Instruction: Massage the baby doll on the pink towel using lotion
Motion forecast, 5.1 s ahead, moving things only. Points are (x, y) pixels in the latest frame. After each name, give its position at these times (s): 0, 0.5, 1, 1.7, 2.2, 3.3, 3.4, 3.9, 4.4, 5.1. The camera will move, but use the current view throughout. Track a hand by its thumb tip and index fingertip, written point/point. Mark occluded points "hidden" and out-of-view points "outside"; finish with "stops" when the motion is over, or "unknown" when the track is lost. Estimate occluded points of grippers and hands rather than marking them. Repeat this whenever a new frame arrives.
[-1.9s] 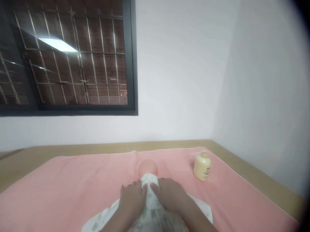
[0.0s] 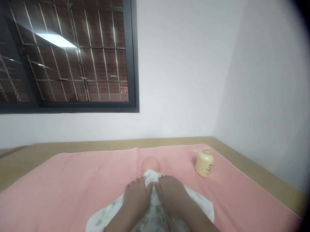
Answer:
left hand: (150, 182)/(146, 186) (150, 179)/(146, 185) (149, 174)/(146, 183) (149, 173)/(146, 180) (149, 172)/(147, 179) (149, 176)/(146, 184) (151, 180)/(148, 184) (152, 186)/(148, 184) (153, 185)/(149, 185) (151, 190)/(147, 180)
right hand: (158, 185)/(159, 189) (157, 181)/(160, 188) (154, 176)/(160, 183) (155, 173)/(159, 180) (156, 173)/(160, 179) (158, 180)/(158, 184) (158, 176)/(159, 183) (161, 184)/(158, 184) (158, 183)/(158, 187) (159, 176)/(160, 183)

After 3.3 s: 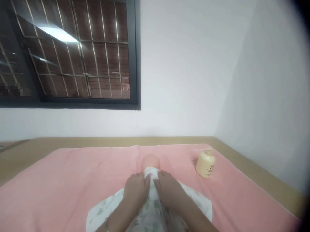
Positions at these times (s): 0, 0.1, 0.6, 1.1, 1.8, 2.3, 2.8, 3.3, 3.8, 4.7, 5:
baby doll in white patterned onesie: (152, 202) (154, 201) (155, 201) (155, 202) (156, 198) (156, 196) (155, 196) (153, 195) (152, 193) (152, 189) (153, 192)
left hand: (148, 175)/(145, 183) (150, 179)/(147, 182) (151, 185)/(147, 183) (152, 183)/(148, 184) (150, 189)/(146, 178) (150, 191)/(145, 179) (150, 191)/(145, 180) (148, 184)/(145, 180) (147, 183)/(145, 180) (146, 186)/(145, 180) (147, 188)/(144, 179)

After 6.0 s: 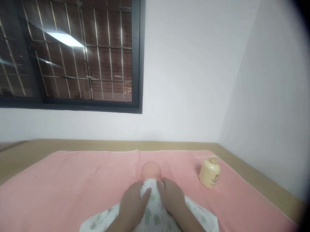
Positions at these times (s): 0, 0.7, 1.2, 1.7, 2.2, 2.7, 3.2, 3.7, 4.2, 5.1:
baby doll in white patterned onesie: (154, 208) (154, 208) (153, 208) (153, 206) (153, 207) (154, 208) (153, 210) (155, 211) (155, 212) (155, 214)
right hand: (160, 180)/(162, 190) (160, 180)/(162, 190) (160, 181)/(162, 191) (158, 191)/(158, 190) (156, 190)/(159, 195) (157, 192)/(159, 197) (157, 191)/(159, 199) (157, 189)/(159, 198) stops

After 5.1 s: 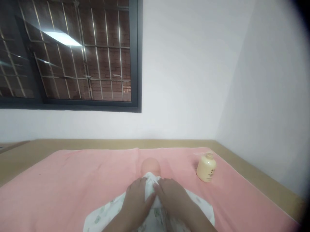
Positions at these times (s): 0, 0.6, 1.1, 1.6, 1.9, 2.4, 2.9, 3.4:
left hand: (155, 186)/(151, 188) (152, 188)/(149, 185) (150, 187)/(147, 184) stops
right hand: (157, 182)/(158, 191) (156, 178)/(160, 186) (158, 175)/(160, 182) stops

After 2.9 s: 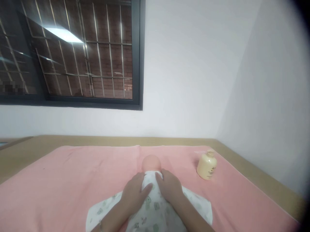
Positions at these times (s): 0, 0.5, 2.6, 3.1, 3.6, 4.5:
right hand: (159, 172)/(160, 178) (159, 172)/(161, 179) (150, 190)/(141, 180) (152, 186)/(141, 182) (151, 187)/(141, 178) (149, 191)/(139, 185)

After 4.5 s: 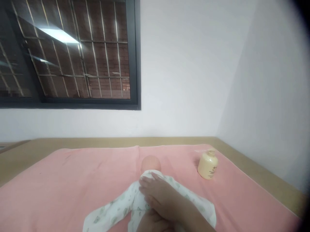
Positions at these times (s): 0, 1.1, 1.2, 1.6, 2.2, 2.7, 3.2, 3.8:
baby doll in white patterned onesie: (150, 203) (158, 228) (160, 231) outside (159, 218) (156, 208) (153, 199) (153, 192)
left hand: (177, 226)/outside outside outside (185, 168)/(192, 173) unknown
right hand: (148, 195)/(138, 189) (159, 189)/(149, 179) (169, 179)/(160, 169) (222, 152)/(224, 137) (190, 181)/(181, 172) (174, 205)/(164, 194) (170, 188)/(164, 184) (172, 158)/(171, 156)

